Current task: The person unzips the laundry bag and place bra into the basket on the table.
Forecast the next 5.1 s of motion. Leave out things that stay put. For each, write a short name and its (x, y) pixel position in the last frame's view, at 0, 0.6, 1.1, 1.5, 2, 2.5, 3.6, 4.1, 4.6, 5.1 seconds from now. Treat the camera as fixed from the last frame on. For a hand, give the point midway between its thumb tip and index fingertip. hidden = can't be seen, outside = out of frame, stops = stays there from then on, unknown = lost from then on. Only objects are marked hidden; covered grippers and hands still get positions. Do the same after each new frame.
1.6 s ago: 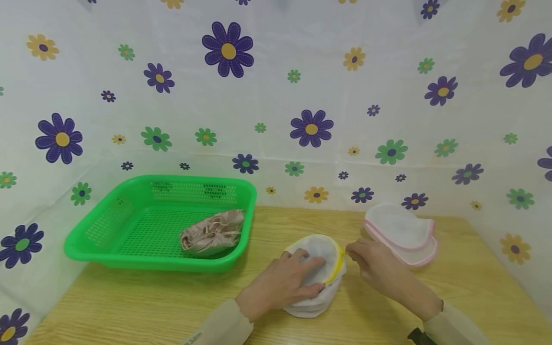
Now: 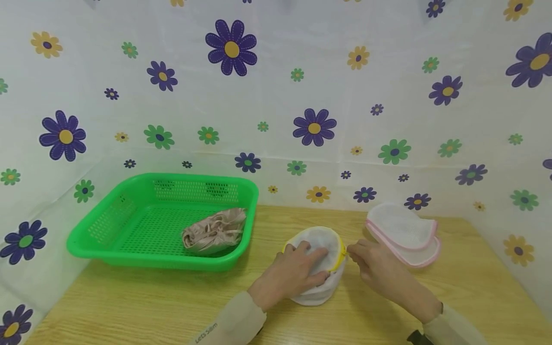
white mesh laundry bag with yellow zipper: (317, 265) (317, 266) (317, 265) (318, 264) (326, 272) (327, 274) stops
left hand: (316, 256) (316, 256) (316, 256) (318, 255) (317, 267) stops

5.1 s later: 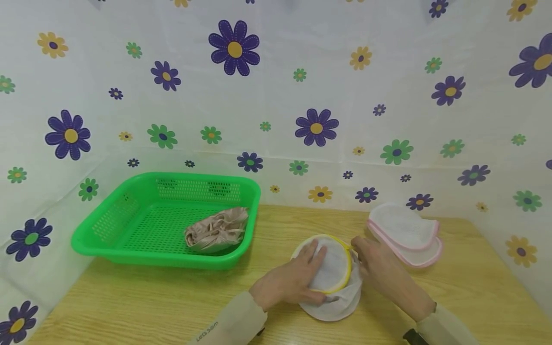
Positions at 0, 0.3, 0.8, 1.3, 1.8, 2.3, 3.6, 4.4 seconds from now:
right hand: (342, 249) (343, 249) (344, 250) (344, 251) (343, 252) (339, 244) stops

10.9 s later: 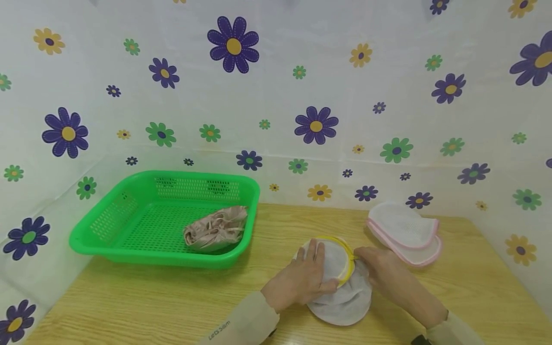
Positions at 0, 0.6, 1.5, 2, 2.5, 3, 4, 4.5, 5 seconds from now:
white mesh laundry bag with yellow zipper: (336, 280) (338, 284) (345, 284) (347, 283) stops
left hand: (317, 257) (321, 264) (327, 281) (326, 276) (327, 278) (333, 282) stops

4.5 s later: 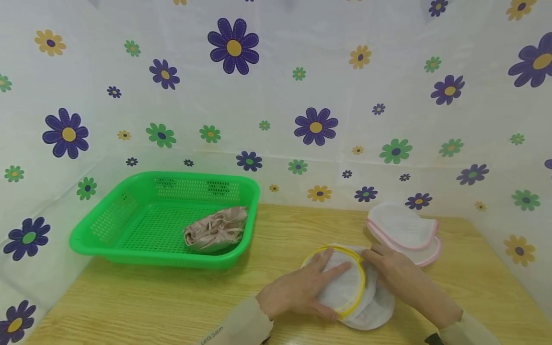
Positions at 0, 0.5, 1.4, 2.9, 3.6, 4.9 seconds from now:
white mesh laundry bag with yellow zipper: (349, 287) (349, 287) (345, 275) stops

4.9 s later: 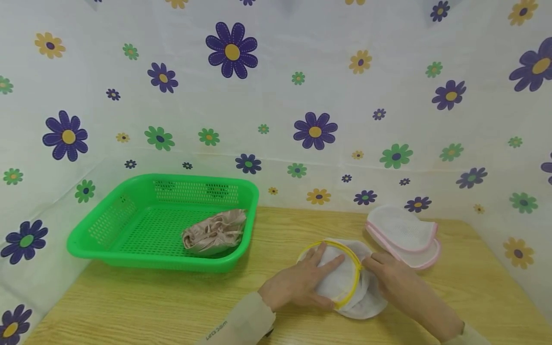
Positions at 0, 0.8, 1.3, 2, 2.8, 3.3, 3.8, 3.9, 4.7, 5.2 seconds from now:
right hand: (357, 266) (355, 273) (354, 279) (348, 268) (346, 274) (349, 274) (349, 276) (350, 276) (351, 283) (350, 285)

